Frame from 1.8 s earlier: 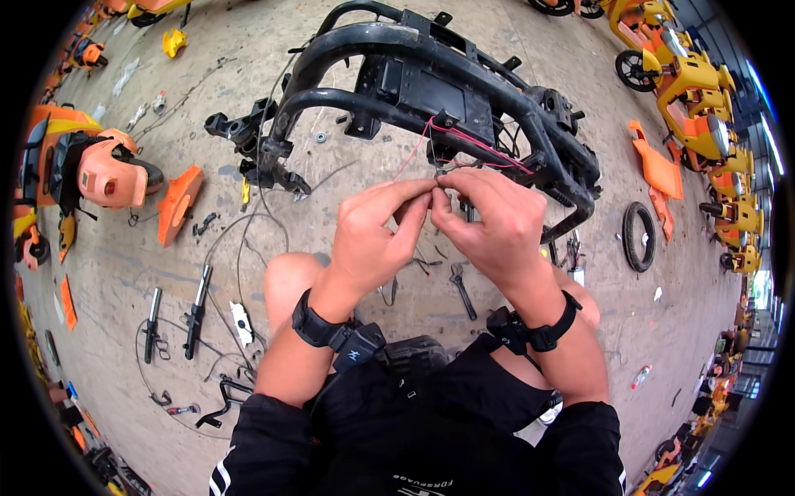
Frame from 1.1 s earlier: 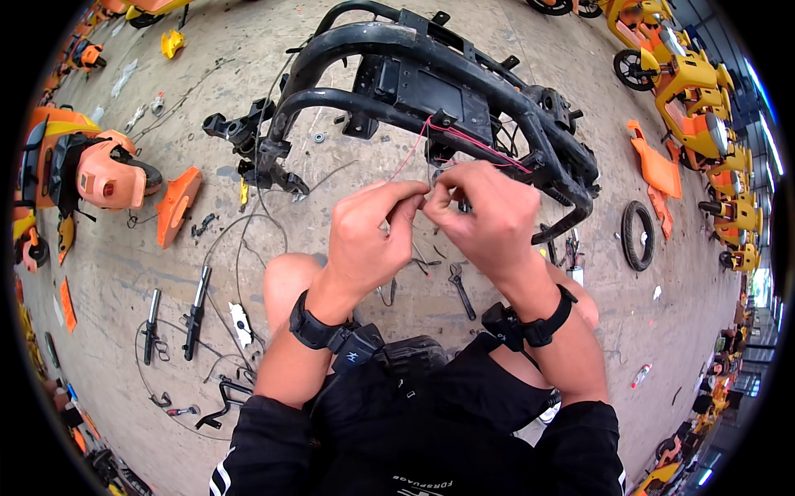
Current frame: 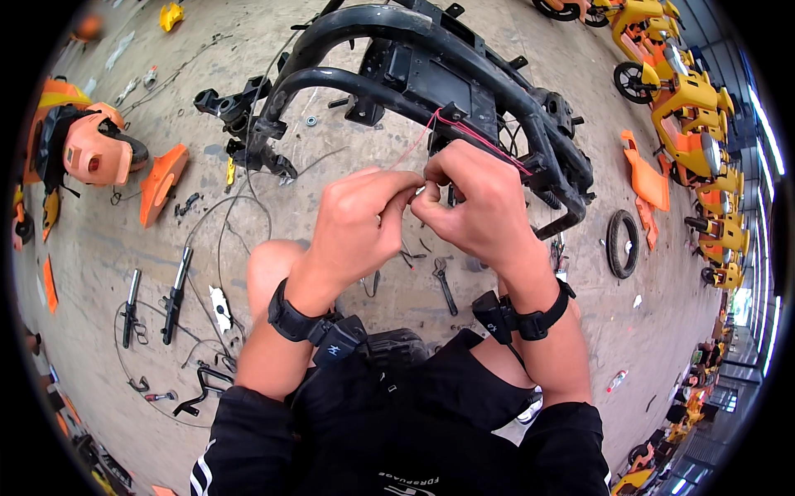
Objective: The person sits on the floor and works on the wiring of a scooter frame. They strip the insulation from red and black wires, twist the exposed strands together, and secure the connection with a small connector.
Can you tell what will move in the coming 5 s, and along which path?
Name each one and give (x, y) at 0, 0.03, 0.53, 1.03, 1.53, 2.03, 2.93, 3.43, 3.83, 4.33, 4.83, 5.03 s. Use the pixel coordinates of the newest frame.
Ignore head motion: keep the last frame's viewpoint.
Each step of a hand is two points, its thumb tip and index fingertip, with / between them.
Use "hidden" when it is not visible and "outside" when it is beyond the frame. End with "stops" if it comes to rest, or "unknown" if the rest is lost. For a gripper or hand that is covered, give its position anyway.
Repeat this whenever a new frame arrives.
left hand: (401, 191)/(416, 181) (401, 191)/(416, 182) (398, 191)/(412, 182) (392, 192)/(414, 179) (392, 195)/(414, 179) (402, 192)/(411, 182) (403, 202)/(416, 180) (395, 206)/(417, 182) stops
right hand: (426, 190)/(441, 183) (427, 191)/(440, 183) (438, 187)/(443, 175) (431, 186)/(434, 178) (435, 182)/(440, 184) (432, 180)/(436, 175) (428, 185)/(415, 148) (427, 185)/(414, 141) (429, 186)/(416, 140) (443, 171)/(438, 126) (432, 186)/(422, 150) (432, 185)/(418, 150)

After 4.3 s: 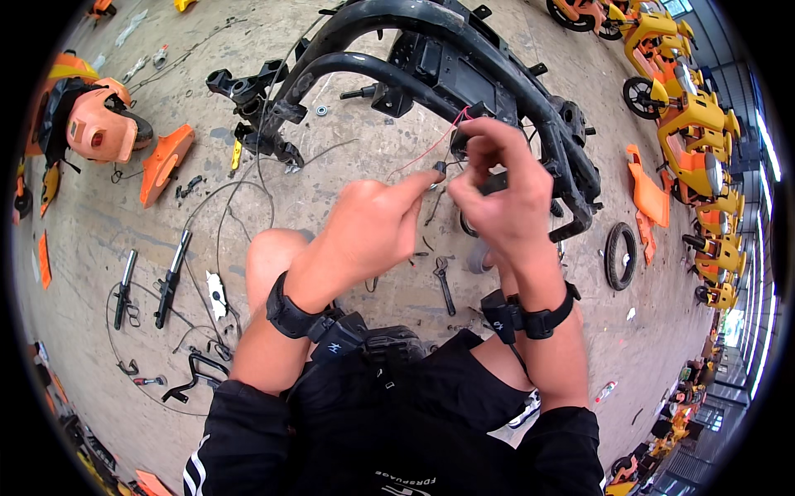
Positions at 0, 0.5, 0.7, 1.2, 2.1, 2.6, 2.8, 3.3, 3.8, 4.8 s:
right hand: (465, 170)/(466, 125) (453, 184)/(449, 147) (454, 183)/(445, 146) (451, 180)/(449, 139) (454, 176)/(454, 141) (449, 181)/(450, 146) (449, 179)/(447, 144) (448, 180)/(454, 142) (454, 175)/(459, 145) (452, 157)/(442, 169)

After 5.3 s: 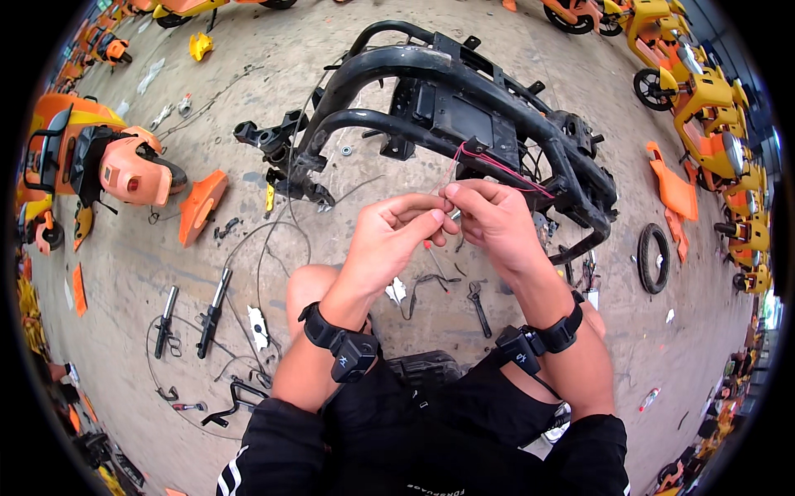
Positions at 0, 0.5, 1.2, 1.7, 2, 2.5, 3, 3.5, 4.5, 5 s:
left hand: (439, 213)/(451, 205) (440, 204)/(442, 200) (433, 212)/(443, 201) (434, 216)/(439, 198) (435, 223)/(446, 202) (430, 228)/(444, 207) (429, 223)/(445, 206) (424, 223)/(436, 206) stops
right hand: (451, 187)/(442, 199) (451, 186)/(440, 200) (461, 208)/(462, 185) (453, 212)/(453, 190) (454, 215)/(450, 186) (451, 218)/(452, 182) (453, 214)/(454, 181) (454, 211)/(454, 188) (453, 210)/(453, 188) (446, 211)/(449, 185)

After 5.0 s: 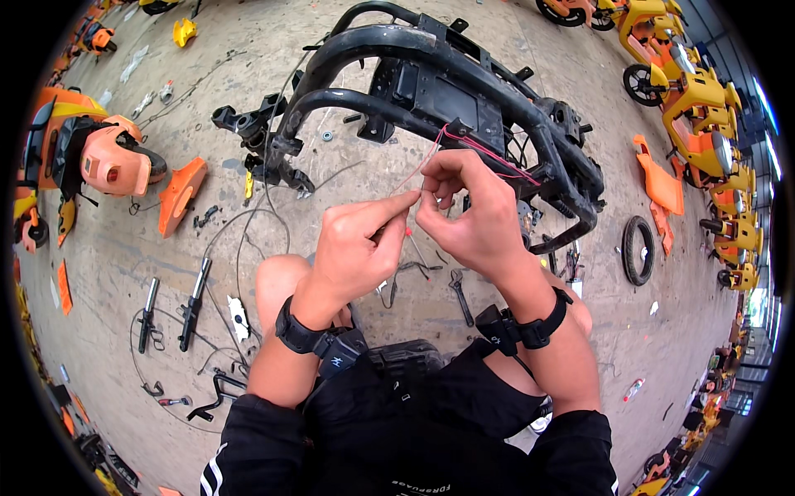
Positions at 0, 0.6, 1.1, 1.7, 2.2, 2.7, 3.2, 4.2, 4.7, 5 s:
thin red wire with stripped end: (445, 130) (446, 130) (443, 131) (441, 132) (440, 135) (478, 143) (480, 153) (481, 152) (462, 142) (463, 142)
left hand: (401, 211)/(417, 191) (401, 213)/(415, 195) (388, 207)/(403, 190) (402, 206)/(405, 196) (399, 58)/(392, 58) (511, 33)/(504, 26) (464, 354)/(474, 346) (414, 364)/(420, 349) (439, 245)/(443, 240) (444, 169)/(445, 167)
right hand: (427, 196)/(430, 169) (428, 191)/(433, 167) (459, 178)/(464, 163) (443, 175)/(434, 176) (426, 210)/(420, 200) (431, 227)/(421, 218) (538, 185)/(511, 176) (547, 134)/(523, 142) (520, 151)/(516, 152) (517, 154)/(501, 145)

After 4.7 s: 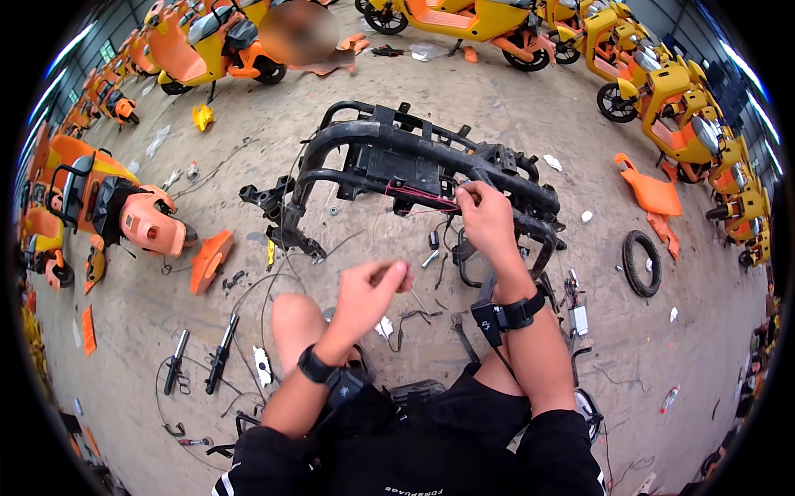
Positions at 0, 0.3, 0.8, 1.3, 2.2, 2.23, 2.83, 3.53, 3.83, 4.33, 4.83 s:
thin red wire with stripped end: (416, 195) (412, 193) (408, 193) (411, 195) (409, 194) (410, 193) (401, 192) (409, 193) (408, 192) (406, 192) (399, 189)
left hand: (401, 267)/(407, 266) (400, 214)/(405, 215) (427, 198)/(425, 204) (408, 209)/(407, 212) (424, 197)/(422, 202) (424, 198)/(422, 203) (394, 227)/(396, 230) (420, 382)/(426, 341) (404, 340)/(408, 333) (405, 202)/(411, 209) (406, 199)/(409, 202)
right hand: (460, 191)/(461, 194) (453, 193)/(443, 190) (448, 224)/(434, 230) (458, 184)/(456, 184) (454, 185)/(455, 178) (455, 185)/(455, 177) (413, 212)/(410, 208) (446, 192)/(434, 188) (437, 189)/(436, 187) (428, 202)/(427, 200) (424, 190)/(425, 185)

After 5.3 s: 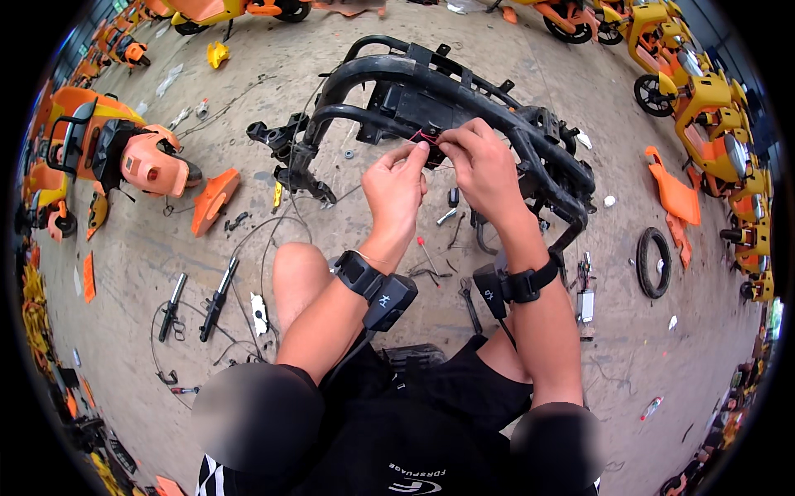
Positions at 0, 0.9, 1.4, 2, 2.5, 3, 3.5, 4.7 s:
thin red wire with stripped end: (422, 136) (422, 138) (424, 140) (422, 139) (435, 139) (442, 142) (432, 141) (455, 149)
left hand: (424, 143)/(422, 147) (434, 150)/(441, 160) (429, 152)/(432, 156) (413, 144)/(416, 152) (401, 138)/(404, 143) (436, 101)/(430, 110) (397, 214)/(389, 211) (415, 374)/(420, 371)
right hand: (445, 146)/(444, 141) (451, 146)/(442, 144) (457, 153)/(450, 149) (449, 147)/(444, 130) (485, 139)/(491, 109) (493, 144)/(504, 107) (452, 163)/(448, 141) (450, 198)/(436, 233)

